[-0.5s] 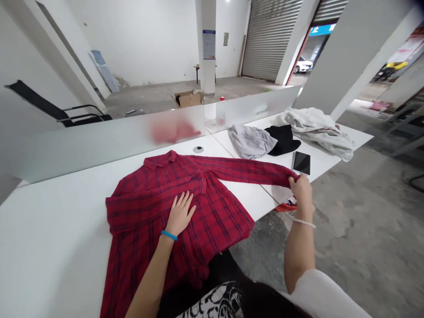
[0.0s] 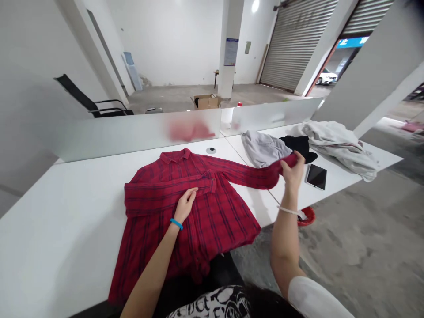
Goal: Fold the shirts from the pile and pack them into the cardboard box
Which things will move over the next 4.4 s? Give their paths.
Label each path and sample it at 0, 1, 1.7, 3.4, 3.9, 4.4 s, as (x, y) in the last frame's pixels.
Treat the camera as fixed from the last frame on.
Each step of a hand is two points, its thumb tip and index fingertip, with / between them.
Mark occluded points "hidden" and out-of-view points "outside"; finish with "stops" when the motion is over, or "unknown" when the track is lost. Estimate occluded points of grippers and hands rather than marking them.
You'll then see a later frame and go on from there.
left hand: (195, 192)/(198, 189) (141, 196)/(136, 192) (147, 190)/(138, 183) (206, 126)/(205, 106) (146, 191)/(143, 186) unknown
right hand: (281, 160)/(285, 150) (201, 197)/(200, 184) (204, 189)/(205, 185) (208, 171)/(205, 163) (217, 176)/(213, 175) (187, 184)/(184, 180)

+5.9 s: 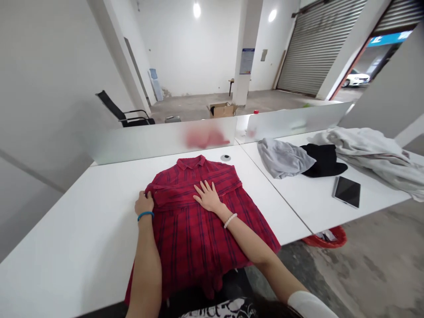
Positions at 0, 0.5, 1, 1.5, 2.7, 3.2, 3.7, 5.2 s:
red plaid shirt: (197, 219) (196, 218) (197, 217) (197, 219) (200, 235) (204, 242) (199, 194) (199, 205)
left hand: (150, 192)/(149, 193) (146, 189)/(142, 186) (177, 193)/(172, 185) (161, 202)/(155, 191) outside outside/(153, 307) unknown
right hand: (193, 197)/(194, 186) (196, 194)/(197, 184) (213, 182)/(215, 174) (236, 186)/(236, 178) (280, 292)/(300, 314) (305, 272)/(294, 271) (239, 170)/(234, 167) (247, 230)/(239, 216)

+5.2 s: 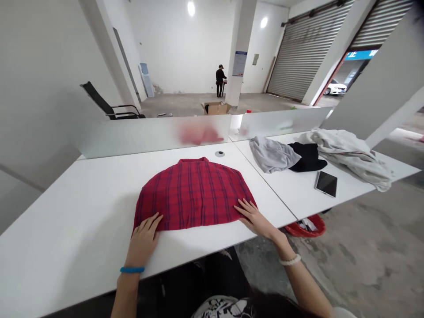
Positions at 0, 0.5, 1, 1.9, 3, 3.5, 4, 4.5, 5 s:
red plaid shirt: (195, 196) (199, 203) (200, 206) (209, 212) (164, 218) (161, 216) (166, 214) (175, 211) (174, 219)
left hand: (155, 230)/(163, 216) (136, 247)/(151, 227) (219, 241)/(223, 224) (218, 194)/(212, 184) unknown
right hand: (241, 219)/(234, 206) (268, 217)/(252, 205) (272, 231)/(261, 216) (278, 222)/(275, 218) (111, 261)/(120, 227) (178, 220)/(177, 204) (188, 225)/(185, 212) (201, 217)/(196, 206) (202, 192)/(200, 193)

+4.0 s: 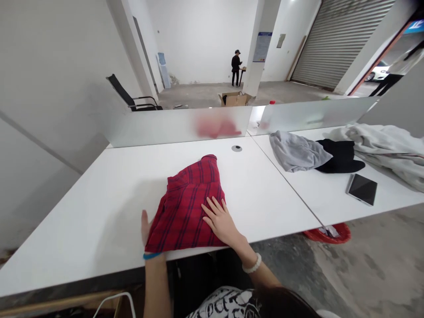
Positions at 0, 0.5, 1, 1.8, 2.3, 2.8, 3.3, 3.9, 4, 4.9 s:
red plaid shirt: (189, 208) (197, 205) (197, 214) (195, 216) (197, 216) (146, 204) hidden hidden outside outside
left hand: (149, 209)/(166, 201) (168, 218)/(166, 210) (186, 227)/(177, 211) (188, 194)/(181, 189) (185, 188)/(181, 188) (132, 196)/(141, 184) unknown
right hand: (205, 216)/(202, 203) (217, 210)/(213, 199) (219, 186)/(216, 186) (208, 180)/(207, 174) (210, 177)/(209, 171) (175, 156)/(174, 147) outside outside outside (204, 242)/(201, 244)

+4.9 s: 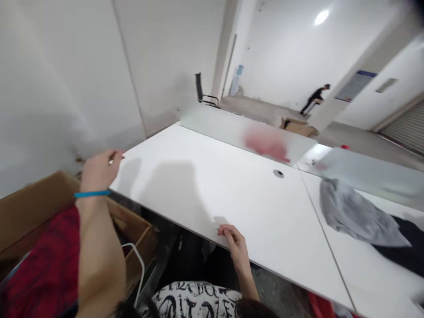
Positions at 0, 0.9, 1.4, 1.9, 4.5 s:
light gray button-up shirt: (358, 215) (358, 215) (358, 215) (359, 208) (249, 200)
right hand: (226, 227)/(220, 228) (320, 246)/(313, 238) (375, 254)/(374, 246) (376, 244)/(376, 240) (274, 192)/(271, 199)

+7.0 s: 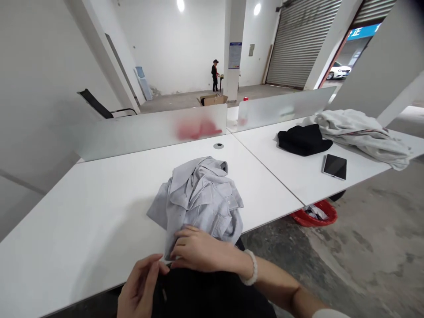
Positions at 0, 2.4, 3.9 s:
light gray button-up shirt: (201, 203) (189, 217) (207, 215)
right hand: (174, 253)/(175, 251) (213, 216)/(205, 211) (375, 214)/(423, 211)

